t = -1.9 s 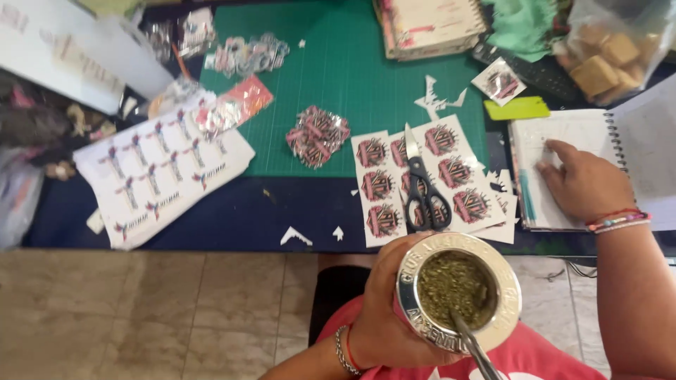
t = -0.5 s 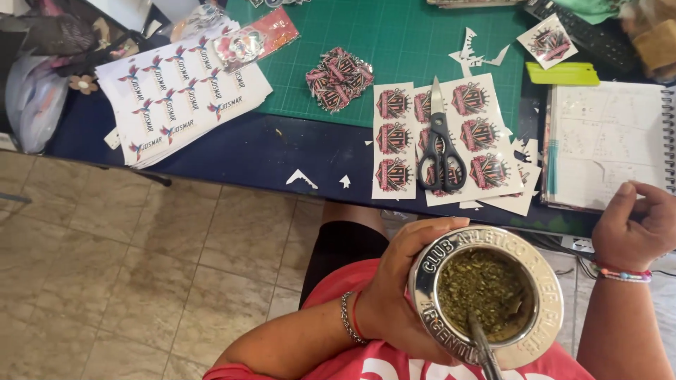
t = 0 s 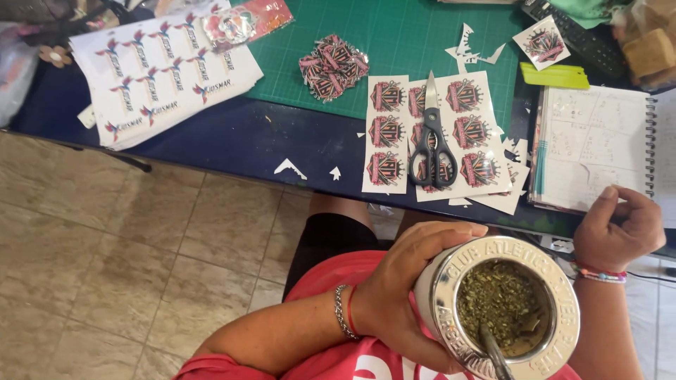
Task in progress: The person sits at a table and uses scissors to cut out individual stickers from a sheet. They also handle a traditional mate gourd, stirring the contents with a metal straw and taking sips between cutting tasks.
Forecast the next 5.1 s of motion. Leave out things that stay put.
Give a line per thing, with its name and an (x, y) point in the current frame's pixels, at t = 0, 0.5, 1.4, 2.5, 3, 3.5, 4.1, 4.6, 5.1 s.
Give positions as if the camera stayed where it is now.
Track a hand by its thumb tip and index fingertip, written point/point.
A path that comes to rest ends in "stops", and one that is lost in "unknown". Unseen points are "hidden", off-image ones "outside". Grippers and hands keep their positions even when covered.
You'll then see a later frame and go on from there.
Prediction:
mate gourd with metal straw: (501, 307) (505, 308) (461, 273) (440, 281) (450, 306) (457, 324) (463, 321) (461, 314) (324, 181)
left hand: (462, 370)/(467, 239) (460, 375)/(473, 241) (469, 339)/(436, 210) (422, 348)/(414, 214) (429, 369)/(416, 238) outside/(423, 254) outside/(430, 255) (418, 372)/(427, 246) (339, 220)/(329, 155)
right hand: (613, 189)/(616, 191) (634, 195)/(675, 195) (595, 208)/(629, 201) (657, 222)/outside (574, 219)/(584, 245) (579, 216)/(581, 244) (579, 216)/(582, 246) (578, 216)/(578, 243) (547, 210)/(556, 235)

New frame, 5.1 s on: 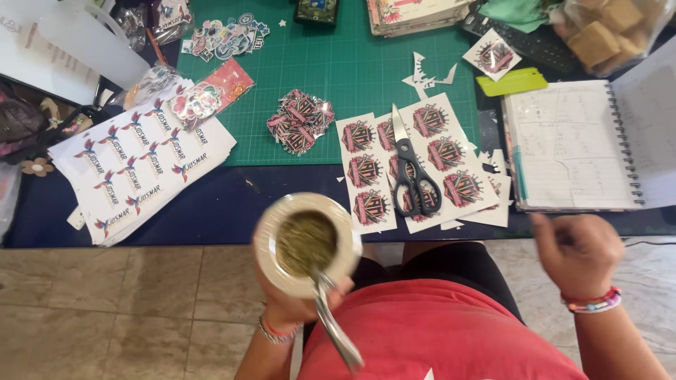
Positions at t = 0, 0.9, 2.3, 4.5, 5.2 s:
mate gourd with metal straw: (307, 245) (249, 193) hidden hidden (242, 198)
left hand: (329, 281)/(307, 217) (285, 213)/(231, 188) unknown
right hand: (536, 214)/(551, 238) (545, 147)/(559, 130) (608, 109)/(616, 142) (642, 108)/(625, 151) outside/(644, 185)

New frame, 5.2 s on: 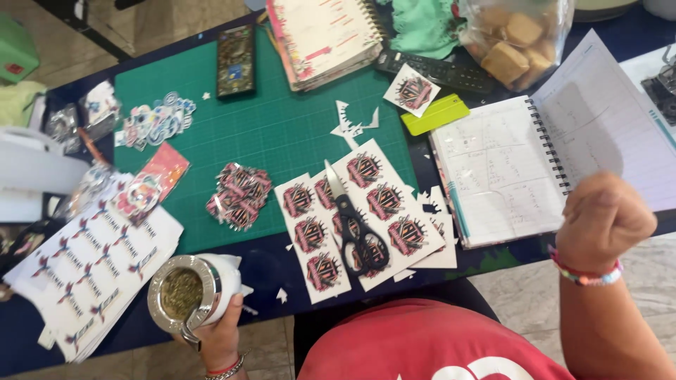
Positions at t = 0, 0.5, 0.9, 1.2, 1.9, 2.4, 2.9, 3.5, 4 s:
mate gourd with metal straw: (193, 292) (296, 358) outside outside outside outside outside outside outside
open spiral notebook with handwritten notes: (518, 167) (518, 167) (518, 167) (518, 167) (518, 167) (518, 167) (518, 167) (528, 162) (479, 184)
left hand: (236, 292)/(226, 293) outside/(301, 299) outside/(376, 374) outside outside outside outside/(363, 378) outside/(370, 374) outside/(361, 362)
right hand: (613, 187)/(571, 218) (542, 233)/(552, 264) (534, 227)/(553, 260) (534, 224)/(552, 258) (533, 222)/(550, 257) (530, 227)/(546, 263) (533, 232)/(547, 268) (601, 230)/(624, 217) (477, 267)/(479, 251)

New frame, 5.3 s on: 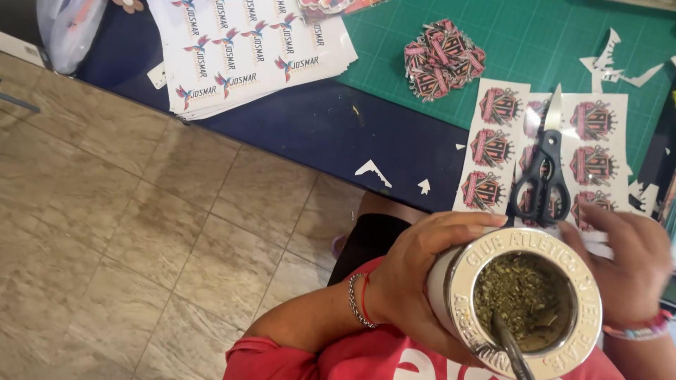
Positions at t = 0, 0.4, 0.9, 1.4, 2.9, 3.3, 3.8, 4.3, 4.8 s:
mate gourd with metal straw: (520, 303) (436, 247) (381, 110) (377, 102) stops
black-handled scissors: (546, 160) (544, 160) (583, 181) (569, 181) (601, 311) (596, 313) (589, 309) (573, 289) (591, 269)
narrow strip of pink crest stickers: (491, 150) (491, 150) (491, 150) (491, 150) (591, 223) (599, 234) (607, 237) (630, 217) (617, 183)
single square pink crest sticker: hidden hidden hidden hidden hidden hidden hidden (527, 266) (482, 192)
left hand: (481, 364)/(479, 234) (414, 310)/(401, 191) (401, 158)/(344, 82) (397, 177)/(370, 162) (534, 258)/(569, 208) (539, 270)/(578, 220) (543, 276)/(583, 223) (545, 263)/(586, 211) (488, 184)/(498, 170)
right hand: (565, 221)/(587, 208) (531, 202)/(556, 172) (580, 216)/(612, 179) (543, 218)/(545, 211) (644, 372)/(556, 292) (632, 367)/(562, 296) (616, 360)/(561, 305) (598, 336)/(549, 286) (610, 330)/(570, 281)

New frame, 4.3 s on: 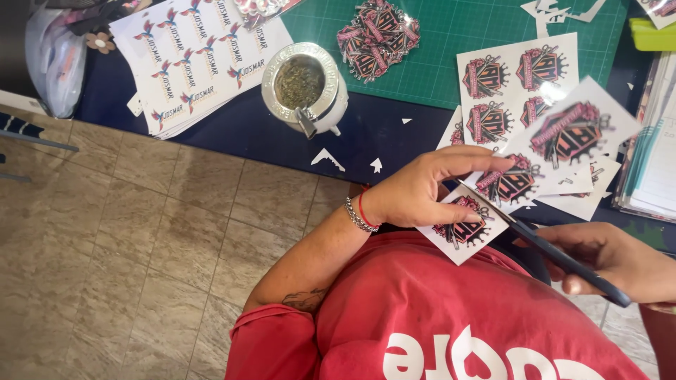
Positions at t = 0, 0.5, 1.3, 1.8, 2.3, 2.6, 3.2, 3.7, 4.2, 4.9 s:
black-handled scissors: (537, 242) (552, 219) (524, 255) (550, 253) (547, 251) (541, 249) (546, 250) (547, 252) (544, 252) (557, 265)
narrow strip of pink crest stickers: (533, 160) (508, 137) stops
single square pink crest sticker: (462, 224) (427, 158) (514, 158) (526, 185) (523, 183) (526, 180) (527, 180) (535, 184) (535, 184) (527, 207)
left hand: (482, 219)/(509, 161) (431, 148)/(439, 133) (485, 171)/(470, 132) (510, 209)/(509, 185) (516, 202)/(509, 185) (510, 201)/(505, 181) (513, 201)/(512, 181) (520, 202)/(522, 181) (513, 204)/(520, 181) (535, 214)/(528, 165)
right hand: (562, 286)/(520, 242) (573, 278)/(539, 234) (510, 321)/(490, 229) (528, 315)/(508, 229) (521, 320)/(507, 225) (519, 318)/(505, 227) (532, 312)/(506, 235) (530, 313)/(508, 243) (536, 307)/(511, 246) (551, 328)/(512, 249)

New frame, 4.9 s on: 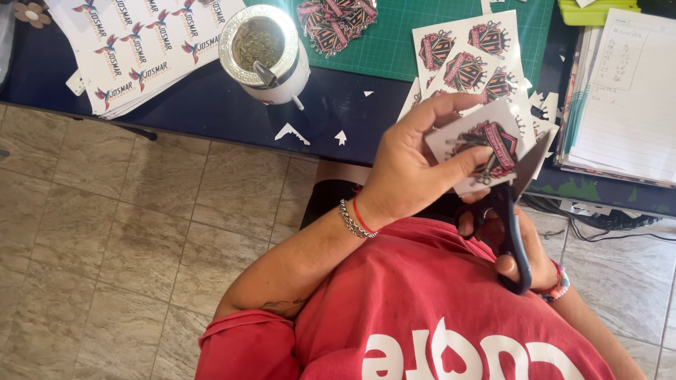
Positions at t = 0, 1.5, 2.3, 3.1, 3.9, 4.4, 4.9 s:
black-handled scissors: (507, 209) (532, 207) (519, 205) (521, 206) (511, 209) (508, 209) (516, 205)
single square pink crest sticker: (477, 147) (513, 178) (488, 146) (490, 153) (482, 147) (476, 151) (483, 149)
left hand: (485, 154)/(477, 106) (513, 177)/(480, 158) (494, 166)/(491, 125) (497, 176)/(490, 131) (486, 170)/(494, 125) (484, 175)/(495, 129) (489, 170)/(496, 128)
right hand: (505, 264)/(468, 203) (508, 248)/(489, 216) (509, 259)/(484, 202) (508, 258)/(497, 221) (504, 261)/(483, 216) (509, 263)/(478, 213) (512, 259)/(482, 209)

